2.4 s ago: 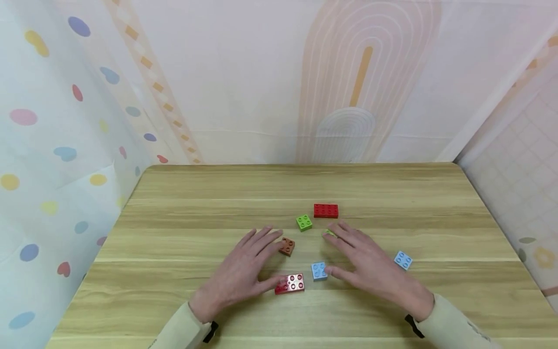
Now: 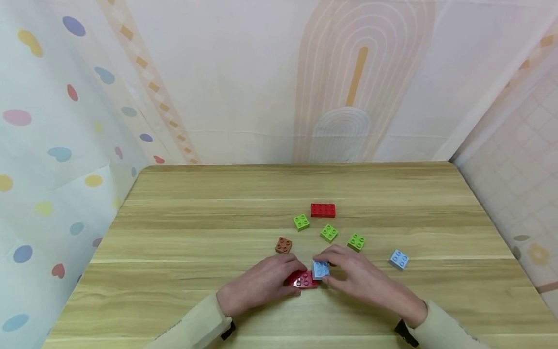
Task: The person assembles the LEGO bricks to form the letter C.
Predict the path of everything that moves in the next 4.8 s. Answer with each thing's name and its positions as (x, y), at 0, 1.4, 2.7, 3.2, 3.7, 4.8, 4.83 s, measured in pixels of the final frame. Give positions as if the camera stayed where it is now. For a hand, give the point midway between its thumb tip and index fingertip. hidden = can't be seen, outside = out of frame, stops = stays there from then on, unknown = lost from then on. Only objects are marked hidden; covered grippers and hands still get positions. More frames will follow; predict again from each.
brown square LEGO brick: (283, 245) (283, 245) (283, 245) (284, 247) (282, 252) (294, 271) (295, 271)
left hand: (291, 280) (290, 281) (276, 247) (275, 245) (272, 249) (284, 270) (284, 270)
right hand: (305, 268) (301, 277) (296, 276) (302, 275) stops

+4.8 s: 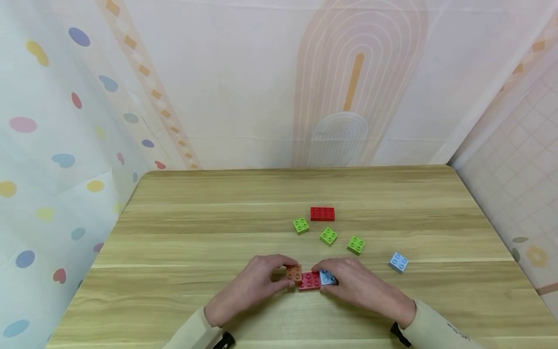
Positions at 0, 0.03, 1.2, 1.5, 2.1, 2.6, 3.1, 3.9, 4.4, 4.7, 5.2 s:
light blue square LEGO brick: (398, 262) (398, 262) (398, 262) (398, 262) (398, 262) (398, 262) (398, 262) (399, 260) (391, 256) (384, 250) (366, 248)
right hand: (302, 278) (302, 278) (302, 279) (303, 277) (345, 253) (365, 246) (373, 253) (380, 257) (374, 251) (368, 247) (351, 245)

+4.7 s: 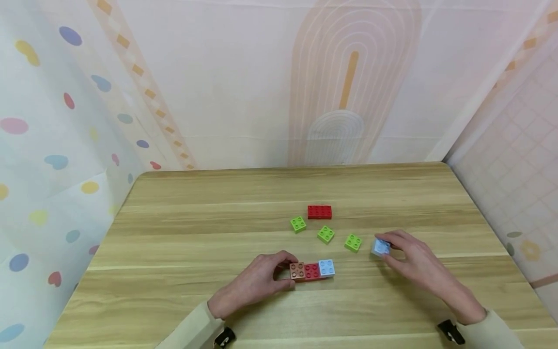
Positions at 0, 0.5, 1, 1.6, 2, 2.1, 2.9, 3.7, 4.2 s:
light blue square LEGO brick: (381, 247) (363, 245) (347, 247) (323, 252) (310, 261) (308, 263) (298, 268) stops
right hand: (365, 245) (348, 243) (330, 246) (307, 253) (295, 261) (293, 263) (282, 269) stops

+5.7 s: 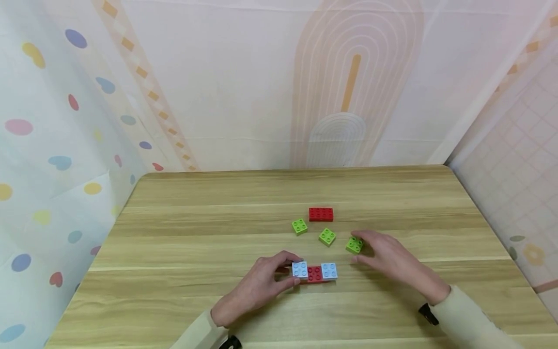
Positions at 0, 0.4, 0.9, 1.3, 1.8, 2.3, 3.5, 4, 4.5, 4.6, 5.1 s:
lime green square LEGO brick: (354, 245) (355, 245) (352, 240) (346, 241) (337, 241) (324, 243) (301, 262) (300, 266) stops
right hand: (337, 244) (342, 243) (338, 238) (332, 239) (323, 238) (311, 242) (289, 262) (288, 266) stops

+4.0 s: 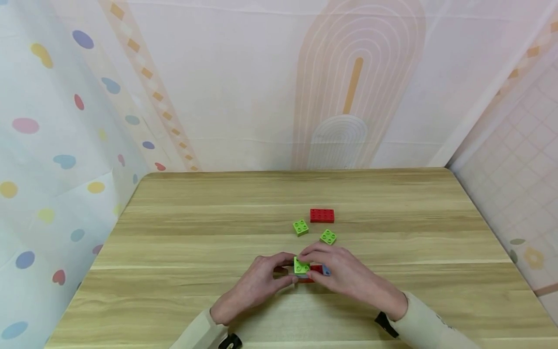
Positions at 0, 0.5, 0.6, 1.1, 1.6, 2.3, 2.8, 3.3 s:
left hand: (286, 268) (286, 268) (286, 269) (287, 270) (292, 265) (291, 255) stops
right hand: (289, 266) (289, 267) (289, 267) (289, 267) (307, 242) (311, 234) (310, 236) (313, 233)

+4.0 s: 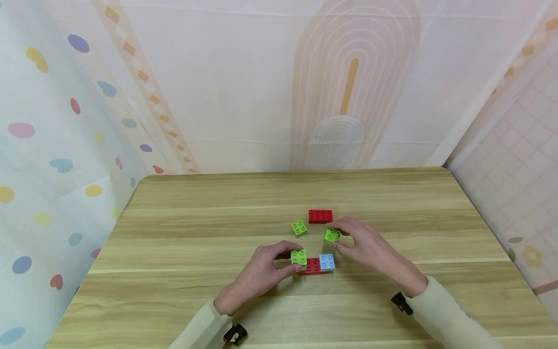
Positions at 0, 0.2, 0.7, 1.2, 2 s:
lime green square LEGO brick: (332, 236) (331, 237) (325, 239) (316, 242) (303, 250)
right hand: (317, 235) (315, 236) (307, 239) (299, 239) (288, 250)

